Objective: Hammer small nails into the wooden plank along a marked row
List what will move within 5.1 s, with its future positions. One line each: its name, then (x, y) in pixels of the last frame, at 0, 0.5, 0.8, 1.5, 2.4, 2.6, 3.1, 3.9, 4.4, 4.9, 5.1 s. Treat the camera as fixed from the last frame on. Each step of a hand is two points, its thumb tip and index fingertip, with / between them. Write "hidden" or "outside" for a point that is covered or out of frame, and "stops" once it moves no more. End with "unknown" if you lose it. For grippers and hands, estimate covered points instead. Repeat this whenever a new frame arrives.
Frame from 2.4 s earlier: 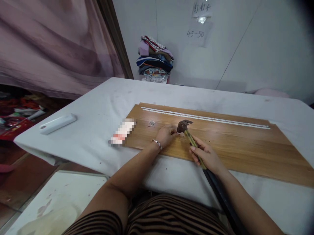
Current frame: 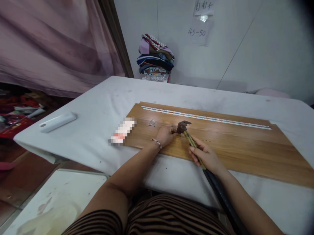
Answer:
left hand: (177, 133)/(177, 135) (177, 134)/(178, 134) (177, 134)/(179, 134) (170, 129)/(174, 129) stops

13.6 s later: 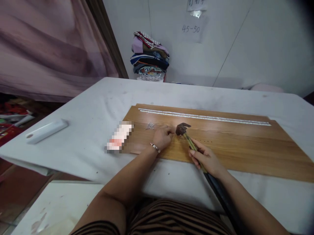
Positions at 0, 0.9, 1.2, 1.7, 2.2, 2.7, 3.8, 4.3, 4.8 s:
claw hammer with yellow-green and black handle: (205, 171) (206, 172) (206, 172) (205, 172) (206, 172) (205, 172) (156, 163) (159, 140) (163, 139)
left hand: (170, 134)/(174, 135) (170, 134)/(174, 135) (170, 134)/(174, 135) (170, 134)/(174, 135) (170, 134)/(174, 135) (170, 134)/(174, 135) (175, 121)/(173, 124) (173, 131)/(168, 136) (174, 131)/(174, 129)
right hand: (189, 151)/(186, 138) (190, 150)/(187, 137) (190, 151)/(186, 137) (190, 151)/(186, 137) (190, 151)/(186, 137) (189, 150)/(186, 138) (203, 137)/(197, 126) (232, 135)/(231, 135) (233, 135)/(230, 135)

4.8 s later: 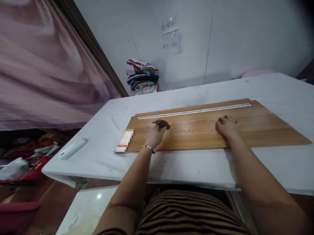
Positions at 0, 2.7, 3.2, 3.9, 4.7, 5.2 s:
claw hammer with yellow-green and black handle: (157, 136) (160, 134) (160, 132) stops

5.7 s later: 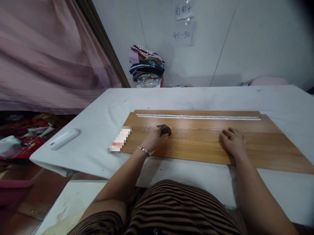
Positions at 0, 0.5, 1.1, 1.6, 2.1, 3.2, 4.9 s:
right hand: (222, 134)/(221, 133) (222, 134)/(221, 133) (222, 134)/(221, 133) (215, 128)/(213, 123) (208, 126)/(208, 126) stops

